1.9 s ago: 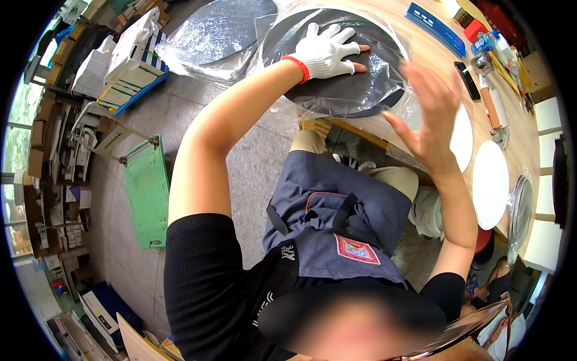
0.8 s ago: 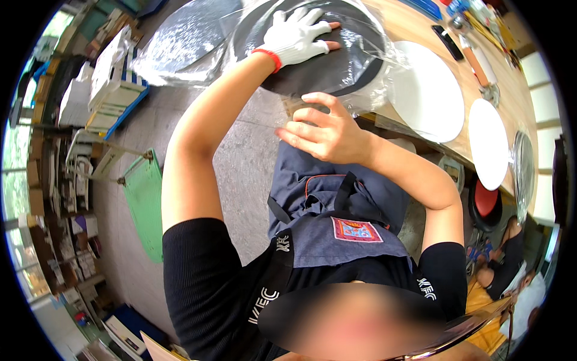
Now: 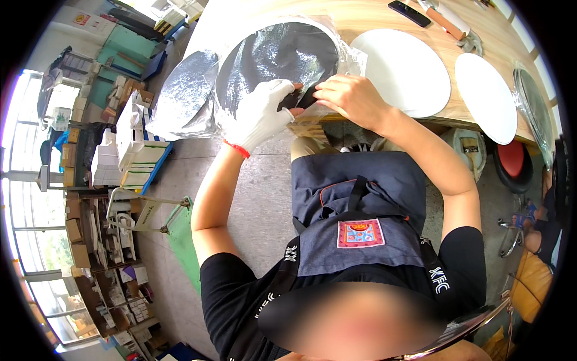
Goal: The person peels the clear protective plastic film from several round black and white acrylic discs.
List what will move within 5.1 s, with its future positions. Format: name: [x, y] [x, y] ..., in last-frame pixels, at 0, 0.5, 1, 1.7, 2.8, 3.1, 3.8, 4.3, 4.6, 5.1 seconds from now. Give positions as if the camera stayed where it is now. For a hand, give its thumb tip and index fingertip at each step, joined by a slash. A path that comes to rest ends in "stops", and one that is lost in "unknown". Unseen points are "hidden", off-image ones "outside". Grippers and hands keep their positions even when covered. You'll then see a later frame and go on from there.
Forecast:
left hand: [297, 111]/[298, 87] [276, 108]/[288, 94] [285, 116]/[288, 96] [283, 113]/[288, 96] [285, 117]/[288, 95] [298, 133]/[303, 111] [322, 137]/[320, 129] [280, 112]/[279, 110] [276, 104]/[279, 98] [277, 107]/[281, 94]
right hand: [322, 103]/[318, 94] [311, 103]/[307, 92] [306, 92]/[308, 88] [306, 92]/[308, 87] [310, 91]/[309, 88] [314, 85]/[312, 84] [324, 121]/[327, 114] [328, 109]/[324, 96] [327, 109]/[329, 101] [324, 104]/[325, 98]

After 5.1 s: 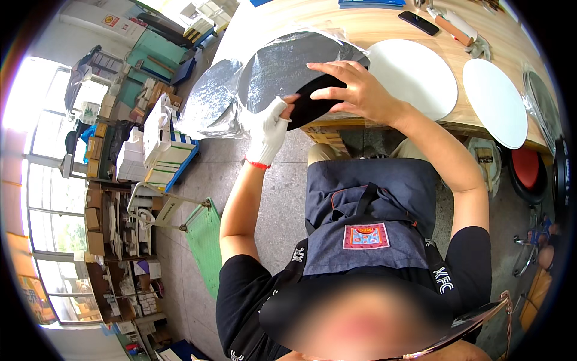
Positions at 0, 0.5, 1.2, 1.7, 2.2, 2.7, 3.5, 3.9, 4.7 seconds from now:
black round disc: hidden hidden hidden hidden hidden hidden hidden [307, 84] [319, 80]
left hand: [292, 110]/[295, 99] [302, 117]/[306, 106] [302, 118]/[306, 104] [301, 118]/[307, 104] [290, 107]/[298, 95] [302, 116]/[307, 103] [299, 114]/[309, 102] [292, 110]/[302, 97] [299, 116]/[315, 94]
right hand: [332, 107]/[333, 102] [331, 106]/[336, 101] [330, 106]/[332, 100] [325, 107]/[330, 102] [324, 107]/[327, 103] [326, 106]/[328, 102] [323, 107]/[325, 101] [330, 98]/[327, 94] [328, 78]/[328, 90]

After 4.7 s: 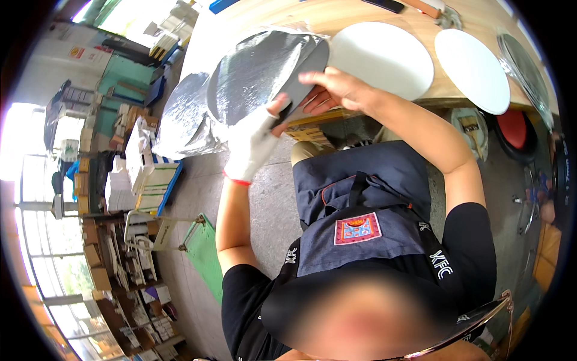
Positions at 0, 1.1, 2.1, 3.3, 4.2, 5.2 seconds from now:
clear plastic bag of black discs: [257, 77] [263, 77] [257, 79] [257, 80] [267, 82] [238, 92]
black round disc: [287, 79] [476, 50] [475, 74] stops
black round disc: hidden hidden hidden [263, 83] [278, 83] hidden
left hand: [273, 119]/[286, 95] [264, 128]/[264, 99] [272, 118]/[274, 108] [264, 114]/[265, 106] [312, 135]/[310, 122] [269, 121]/[276, 110]
right hand: [296, 75]/[299, 87] [494, 87]/[492, 84] [283, 97]/[279, 88] [287, 101]/[287, 98] [298, 113]/[285, 111] unknown

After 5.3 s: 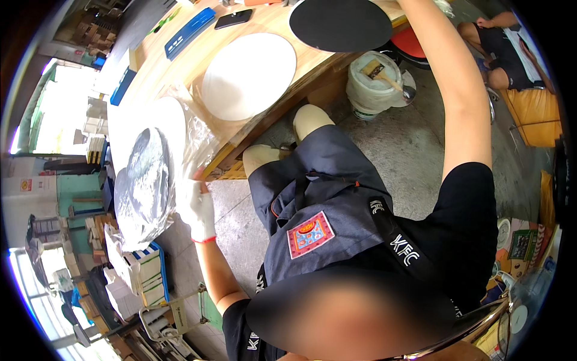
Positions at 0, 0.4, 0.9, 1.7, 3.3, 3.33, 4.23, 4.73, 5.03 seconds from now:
black round disc: [341, 24] [340, 21] [341, 11] [322, 1] [417, 135] [417, 135] [426, 153] [424, 101] [394, 81]
left hand: [201, 180]/[202, 170] [286, 93]/[284, 70] [310, 61]/[306, 57] outside [385, 123]/[384, 119] [387, 125]/[386, 122] [390, 130]/[391, 121] [269, 101]/[251, 81] [298, 112]/[291, 89]
right hand: outside [349, 46]/[346, 39] [354, 31]/[352, 26] outside [442, 183]/[445, 174] [441, 186]/[445, 176] [457, 198]/[454, 188] [467, 139]/[463, 127] [454, 108]/[446, 96]

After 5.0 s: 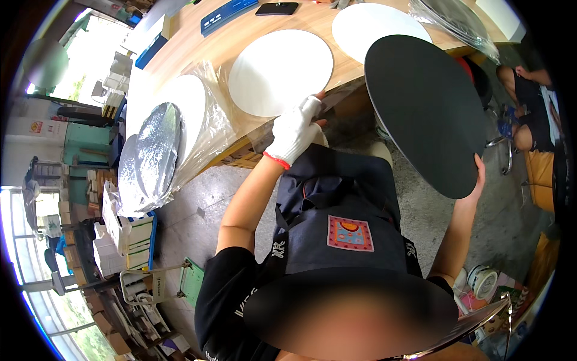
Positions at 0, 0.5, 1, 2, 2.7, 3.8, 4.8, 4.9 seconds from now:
black round disc: [425, 114] [376, 132] [368, 160] [329, 127] [306, 118] [285, 86] [282, 82] [282, 82]
left hand: [322, 123]/[320, 98] [292, 135]/[293, 120] [273, 127]/[272, 116] [262, 143]/[257, 136] [318, 121]/[322, 113] [304, 137]/[312, 139] [270, 157]/[268, 148] [271, 155]/[266, 152]
right hand: [476, 158]/[471, 144] [444, 125]/[433, 109] [434, 142]/[421, 125] [377, 157]/[384, 139] [349, 159]/[354, 136] [310, 125]/[301, 98] [347, 101]/[345, 93] [351, 96]/[353, 90]

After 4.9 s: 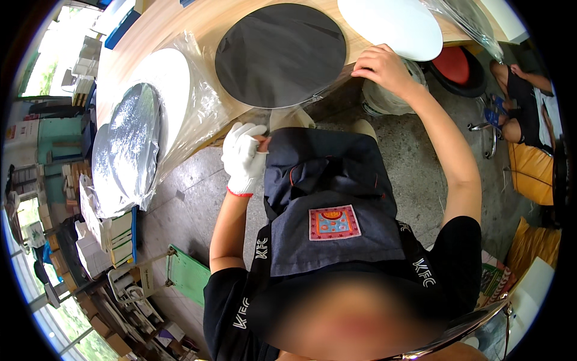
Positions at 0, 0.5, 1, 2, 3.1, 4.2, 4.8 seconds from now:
clear plastic bag of black discs: [133, 143] [133, 143] [133, 143] [133, 143] [137, 142] [184, 111] [185, 109]
black round disc: [280, 56] [282, 59] [292, 56] [453, 9] [458, 10] stops
left hand: [267, 138]/[263, 135] [252, 127]/[251, 131] [264, 117]/[267, 116] [325, 130]/[328, 124] [150, 180]/[160, 171] [186, 150]/[192, 148] [172, 144]/[170, 124]
right hand: [357, 75]/[359, 69] [353, 59]/[364, 49] [318, 84]/[312, 85] [471, 33]/[468, 36] [182, 134]/[179, 124] [235, 138]/[239, 128] [242, 173]/[206, 141]

